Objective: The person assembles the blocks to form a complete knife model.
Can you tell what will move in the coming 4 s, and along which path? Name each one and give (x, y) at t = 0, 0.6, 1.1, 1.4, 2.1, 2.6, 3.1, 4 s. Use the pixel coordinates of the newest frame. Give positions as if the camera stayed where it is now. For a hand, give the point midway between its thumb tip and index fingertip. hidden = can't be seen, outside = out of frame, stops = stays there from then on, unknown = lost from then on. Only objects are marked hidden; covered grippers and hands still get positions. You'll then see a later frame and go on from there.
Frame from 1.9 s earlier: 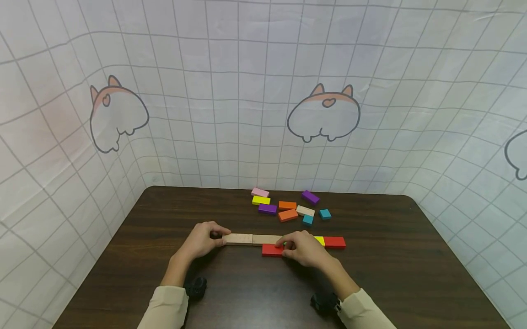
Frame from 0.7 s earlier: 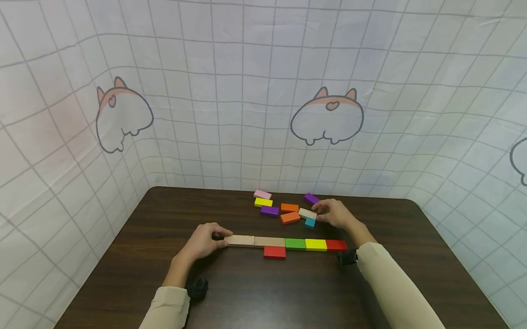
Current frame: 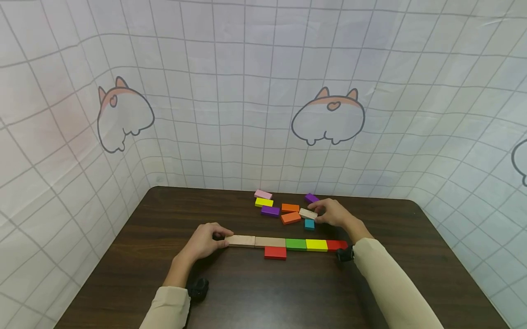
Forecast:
short pale wooden block: (309, 214) (311, 213) (311, 227) (312, 239) (303, 255) (300, 256) (300, 257) (296, 253)
right hand: (309, 212) (311, 212) (312, 225) (311, 236) (305, 253) (303, 253) (302, 255) (298, 250)

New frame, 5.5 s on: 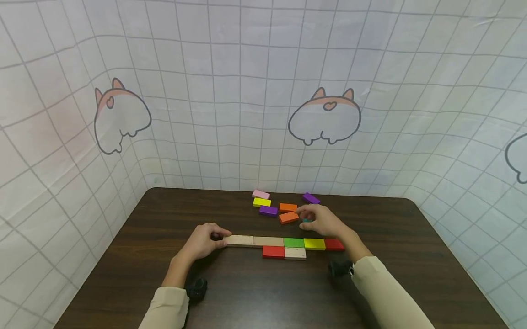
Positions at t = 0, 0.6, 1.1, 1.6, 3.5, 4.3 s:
orange rectangular block: (289, 218) (289, 218) (289, 218) (288, 217) (320, 254) (320, 257)
right hand: (296, 218) (292, 215) (291, 217) (291, 215) (322, 250) (323, 253)

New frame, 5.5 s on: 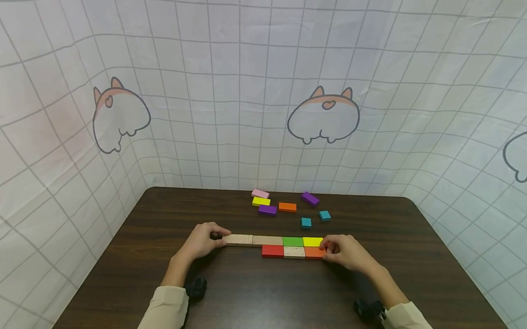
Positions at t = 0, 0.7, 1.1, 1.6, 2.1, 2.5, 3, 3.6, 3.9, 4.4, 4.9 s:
purple rectangular block: (310, 198) (310, 198) (310, 198) (310, 198) (310, 198) (310, 198) (310, 199) (313, 202) (317, 207) (318, 230) (309, 250)
right hand: (319, 249) (319, 249) (320, 246) (317, 210) (311, 201) (310, 199) (309, 199) (312, 201) (316, 207) (317, 228) (308, 248)

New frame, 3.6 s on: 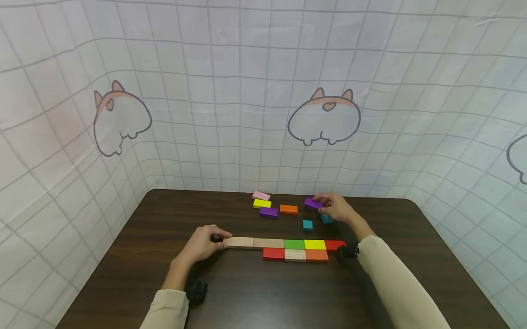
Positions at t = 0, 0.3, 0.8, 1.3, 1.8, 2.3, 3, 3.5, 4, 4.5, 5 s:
purple rectangular block: (314, 205) (318, 210) (319, 233) (309, 253) (297, 263) (289, 266) (287, 268) (285, 268) (279, 266) (276, 265) (275, 264)
right hand: (313, 203) (318, 209) (319, 230) (309, 251) (298, 260) (291, 263) (290, 264) (289, 264) (284, 263) (281, 262) (280, 261)

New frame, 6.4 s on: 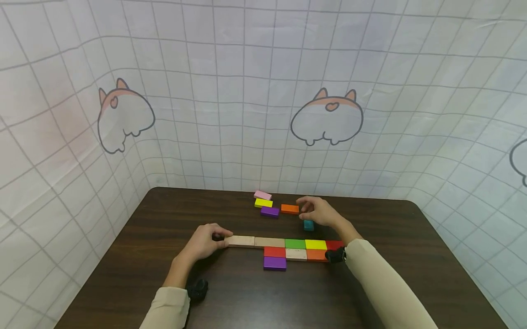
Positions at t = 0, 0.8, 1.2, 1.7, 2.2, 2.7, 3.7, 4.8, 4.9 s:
orange rectangular block: (290, 209) (289, 210) (289, 211) (292, 219) (304, 238) (309, 260) (302, 268) (299, 266) (299, 265)
right hand: (296, 208) (291, 209) (292, 209) (295, 218) (307, 236) (311, 256) (306, 265) (302, 261) (302, 261)

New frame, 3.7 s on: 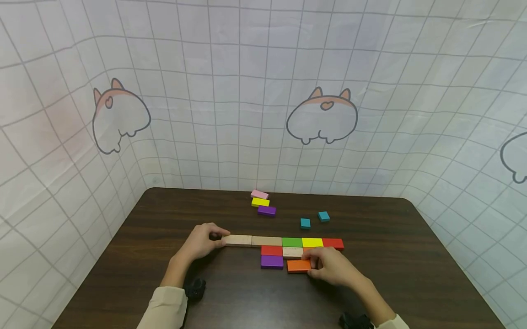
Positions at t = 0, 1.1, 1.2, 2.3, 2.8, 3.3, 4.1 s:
right hand: (303, 263) (299, 259) (299, 259) (299, 242) (280, 211) (270, 207) (269, 208)

